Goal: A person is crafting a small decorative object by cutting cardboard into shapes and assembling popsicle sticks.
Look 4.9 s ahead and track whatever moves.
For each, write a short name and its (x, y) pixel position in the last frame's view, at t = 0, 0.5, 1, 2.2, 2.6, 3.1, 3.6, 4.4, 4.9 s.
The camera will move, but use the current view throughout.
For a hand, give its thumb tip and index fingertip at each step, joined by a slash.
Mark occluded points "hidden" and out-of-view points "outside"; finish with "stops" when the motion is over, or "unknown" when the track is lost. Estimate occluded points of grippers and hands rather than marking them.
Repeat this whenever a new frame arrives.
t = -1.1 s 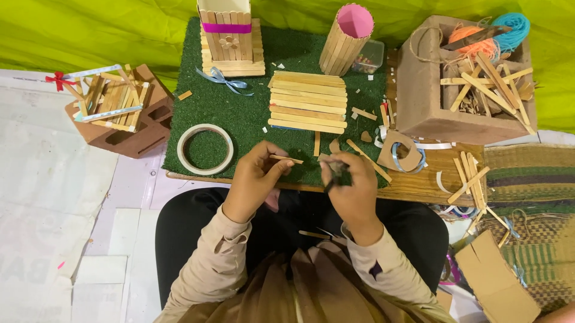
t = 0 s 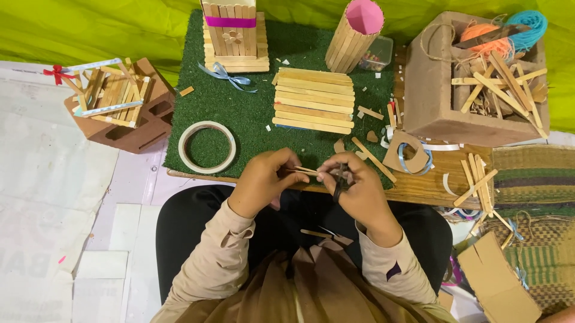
black-handled scissors: (340, 180) (339, 176) (322, 177) (344, 171) (319, 168) (378, 160) (399, 144) (425, 160) (334, 209)
white tape roll: (207, 147) (207, 147) (207, 147) (207, 147) (207, 147) (207, 147) (207, 147) (208, 153) (295, 195)
short popsicle stick piece: (305, 171) (306, 168) (304, 164) (315, 158) (305, 160) stops
left hand: (307, 181)/(295, 169) (302, 177)/(300, 170) (291, 161)/(292, 161) (299, 160)/(303, 156) (297, 156)/(296, 157) (293, 158)/(292, 155) (294, 159)/(295, 150) (225, 168)/(212, 133) (288, 230)/(301, 187)
right hand: (321, 175)/(326, 167) (322, 172)/(326, 163) (321, 167)/(313, 159) (321, 161)/(341, 150) (325, 170)/(320, 156) (354, 159)/(391, 140) (393, 164)/(415, 142) (398, 164)/(440, 144) (306, 208)/(326, 189)

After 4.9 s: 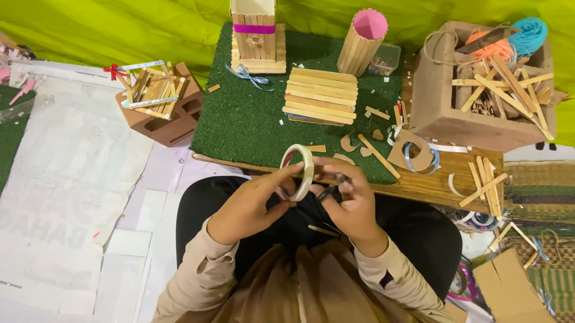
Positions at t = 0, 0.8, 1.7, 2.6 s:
black-handled scissors: (331, 187) (335, 192) (322, 198) (336, 172)
white tape roll: (296, 172) (289, 171) (292, 178) (281, 198)
left hand: (290, 205)/(301, 163) (291, 190)/(299, 172) (290, 198)/(306, 177) (290, 206)/(290, 174)
right hand: (306, 186)/(324, 167) (310, 188)/(333, 161) (315, 219)/(326, 203) (318, 176)/(337, 159)

